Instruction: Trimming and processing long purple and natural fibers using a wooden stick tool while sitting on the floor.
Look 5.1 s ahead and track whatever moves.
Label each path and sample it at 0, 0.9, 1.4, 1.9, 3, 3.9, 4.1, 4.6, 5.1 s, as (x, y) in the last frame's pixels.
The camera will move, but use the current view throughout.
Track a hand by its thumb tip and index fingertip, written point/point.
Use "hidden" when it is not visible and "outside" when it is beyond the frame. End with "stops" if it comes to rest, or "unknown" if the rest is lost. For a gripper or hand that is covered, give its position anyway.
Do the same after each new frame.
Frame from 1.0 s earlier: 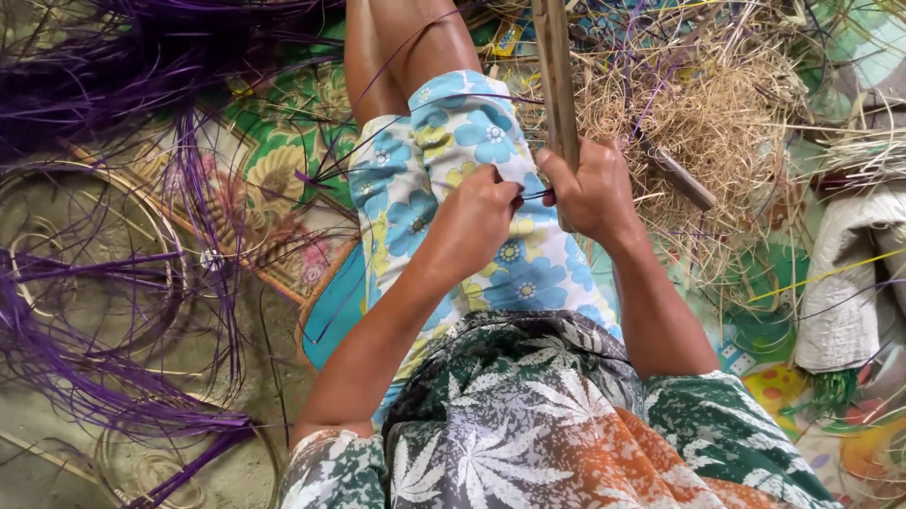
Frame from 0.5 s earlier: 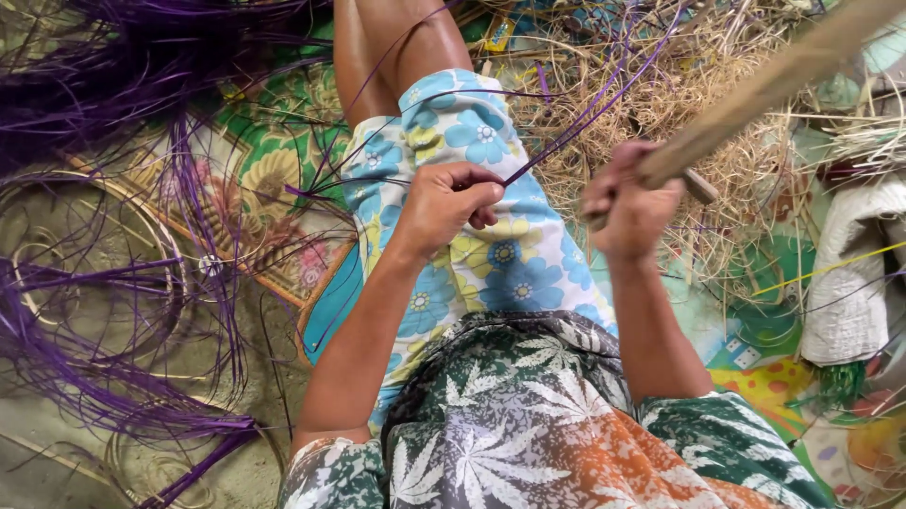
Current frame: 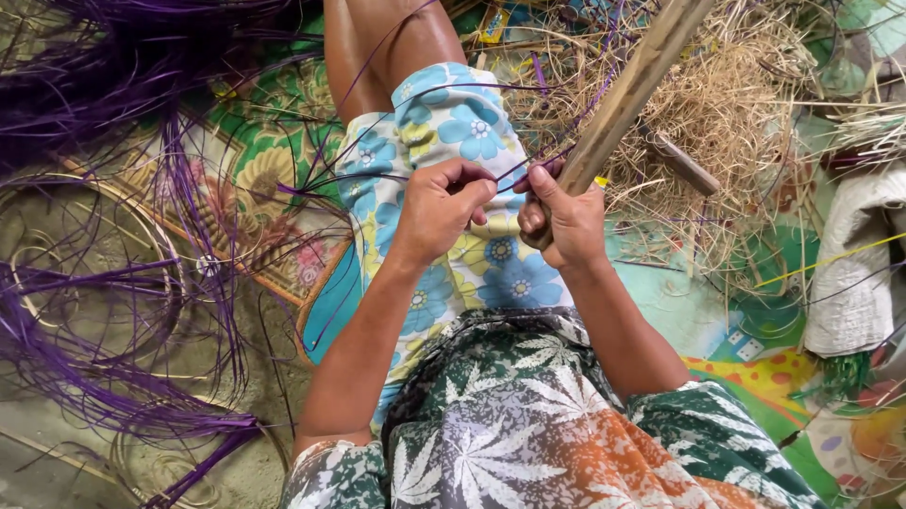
long flat wooden stick: (623, 106) (636, 100) (599, 109) (616, 100) (608, 107) (453, 105) (484, 90) (653, 40) (499, 97)
small bunch of thin purple fiber strands: (510, 173) (513, 194) (504, 180) (503, 184) (495, 203) (468, 209) (479, 211) (484, 254) (481, 222)
left hand: (489, 189)/(495, 182) (498, 210)/(503, 217) (489, 192)/(492, 196) (488, 203)/(496, 215) (496, 213)/(491, 217) (486, 207)/(482, 216) (486, 208)/(481, 223) (459, 277)/(455, 282) (478, 225)/(473, 234)
right hand: (538, 169)/(538, 177) (535, 181)/(530, 181) (525, 176)/(529, 172) (513, 189)/(522, 165) (532, 165)/(530, 172) (477, 181)/(487, 193) (482, 152)/(499, 170) (631, 51)/(632, 75) (501, 182)/(491, 180)

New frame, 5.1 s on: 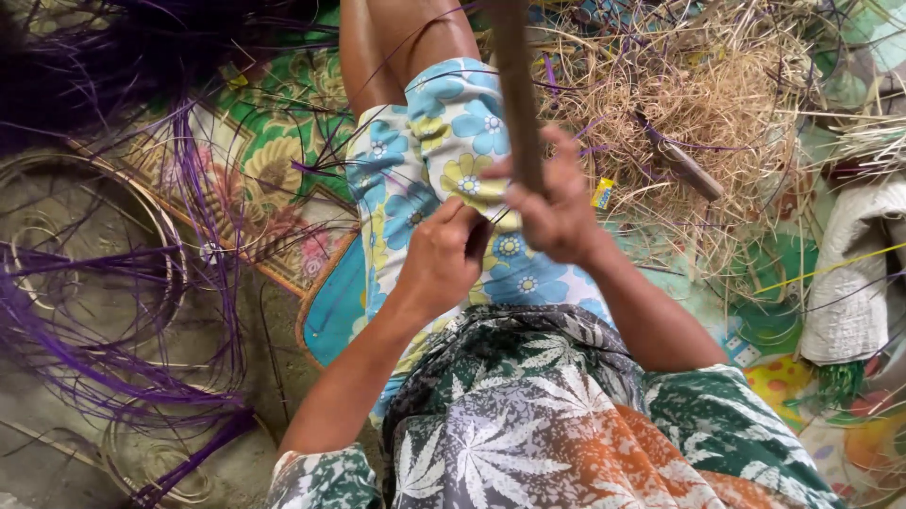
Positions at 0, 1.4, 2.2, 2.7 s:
long flat wooden stick: (518, 99) (458, 108) (660, 55) (496, 91)
small bunch of thin purple fiber strands: (493, 222) (471, 226) (461, 310) hidden
left hand: (490, 225)/(484, 233) (484, 231)/(478, 243) (458, 317)/(452, 322) (432, 230)/(393, 182)
right hand: (515, 183)/(505, 181) (473, 205)/(493, 225) (637, 68)/(629, 92) (506, 167)/(512, 187)

